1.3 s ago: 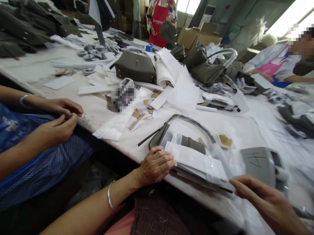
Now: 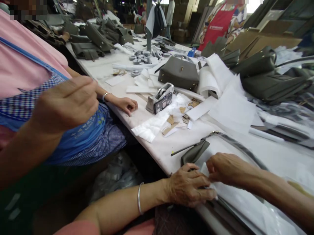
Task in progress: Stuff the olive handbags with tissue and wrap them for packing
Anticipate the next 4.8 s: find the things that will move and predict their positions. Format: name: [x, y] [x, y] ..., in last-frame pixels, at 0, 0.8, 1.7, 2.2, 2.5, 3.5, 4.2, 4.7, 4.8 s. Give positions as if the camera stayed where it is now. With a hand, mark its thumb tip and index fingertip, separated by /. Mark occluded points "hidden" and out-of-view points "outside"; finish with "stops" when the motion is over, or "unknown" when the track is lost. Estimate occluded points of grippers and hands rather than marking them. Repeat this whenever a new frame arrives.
olive handbag wrapped in white tissue: [235, 196] [239, 194] [232, 200] [241, 214] [230, 205] [228, 202] stops
left hand: [207, 198]/[214, 194] [208, 198]/[216, 193] [212, 201]/[220, 201] [208, 169]/[213, 171] [191, 145]/[192, 147] [182, 124]/[182, 126] [199, 147]/[203, 150] [197, 133]/[202, 129] [197, 130]/[202, 123]
right hand: [214, 175]/[214, 176] [221, 156]/[224, 156] [214, 155]/[213, 160] [208, 153]/[209, 144] [204, 154]/[203, 146] [220, 150]/[214, 151] stops

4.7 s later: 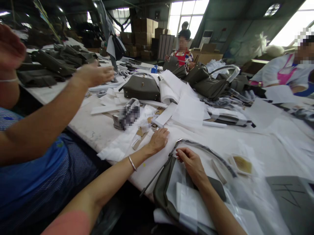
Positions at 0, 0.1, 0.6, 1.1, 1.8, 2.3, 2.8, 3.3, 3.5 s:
small white foam pad: hidden hidden hidden hidden [175, 129] [177, 131] [174, 130] [182, 134] [184, 133]
left hand: [166, 139]/[169, 134] [166, 135]/[169, 128] [174, 128]/[173, 124] [172, 135]/[170, 134] [173, 133]/[171, 127] [171, 134]/[172, 132] [162, 120]/[163, 118] [174, 130]/[174, 129] [177, 131]/[177, 131]

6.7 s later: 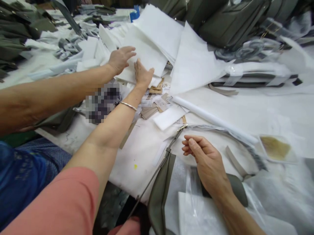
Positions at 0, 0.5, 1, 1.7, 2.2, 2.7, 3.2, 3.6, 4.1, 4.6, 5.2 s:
brown and white hang tags on a string: hidden [162, 106] [181, 126] [185, 147] [190, 157] [197, 172] [171, 173] [177, 170] [179, 174] [185, 177] [180, 188]
left hand: [154, 72]/[145, 61] [166, 97]/[166, 99] [183, 122]/[182, 125] [188, 132]/[178, 129] [195, 146]/[185, 142] [192, 161]/[184, 144] [178, 154]/[177, 154] [174, 151]/[192, 144] [160, 150]/[179, 139] [184, 157]/[188, 152] [182, 156]/[179, 155]
right hand: [190, 140]/[185, 139] [184, 143]/[178, 144] [184, 146]/[179, 147] [203, 151]/[196, 131] [195, 165]/[186, 143] [198, 160]/[188, 145] [193, 163]/[183, 155] [184, 166]/[178, 147] [192, 169]/[187, 161] [196, 167]/[190, 159] [186, 165]/[183, 158]

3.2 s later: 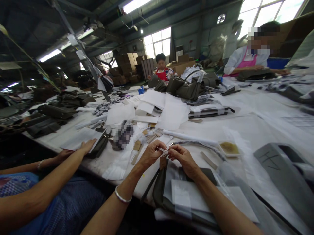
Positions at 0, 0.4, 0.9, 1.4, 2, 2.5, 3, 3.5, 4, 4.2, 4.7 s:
brown and white hang tags on a string: [163, 161] [167, 161] [168, 164] [171, 164] [169, 170] [165, 169] [165, 168] [167, 167] [168, 165] [176, 166] [180, 172]
left hand: [165, 150]/[165, 151] [164, 151]/[171, 143] [158, 154]/[167, 145] [169, 152]/[172, 151] [167, 150]/[167, 152] [168, 152]/[168, 156] [172, 152]/[170, 152] [171, 150]/[168, 148] [171, 155]/[170, 158] [167, 145]/[167, 147] [169, 147]/[173, 147]
right hand: [170, 150]/[169, 152] [167, 153]/[167, 149] [170, 152]/[171, 154] [171, 150]/[172, 153] [168, 151]/[170, 155] [166, 156]/[166, 150] [169, 150]/[169, 153] [170, 148]/[171, 153] [186, 142]/[183, 147] [181, 143]/[181, 149] [170, 149]/[173, 148]

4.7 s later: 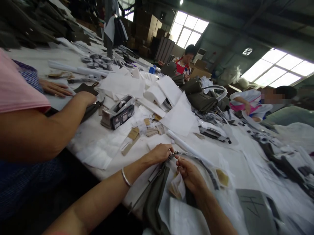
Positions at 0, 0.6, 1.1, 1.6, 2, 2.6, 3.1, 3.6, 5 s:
olive handbag wrapped in white tissue: [185, 209] [177, 199] [173, 195] [178, 205] stops
brown and white hang tags on a string: [177, 187] [176, 185] [176, 184] [171, 173] [173, 161] [174, 155] [173, 156] [168, 156] [170, 155]
left hand: [170, 152]/[173, 153] [166, 157]/[169, 157] [166, 152]/[164, 152] [168, 156]/[163, 157] [175, 149]/[167, 153] [173, 144]/[166, 148] [172, 144]/[167, 149] [173, 146]/[168, 151] [172, 153]/[168, 149]
right hand: [178, 159]/[177, 157] [163, 163]/[163, 161] [164, 162]/[162, 158] [171, 159]/[172, 157] [179, 156]/[172, 152] [173, 155]/[168, 154] [172, 155]/[169, 157] [169, 156]/[165, 156] [173, 152]/[170, 153]

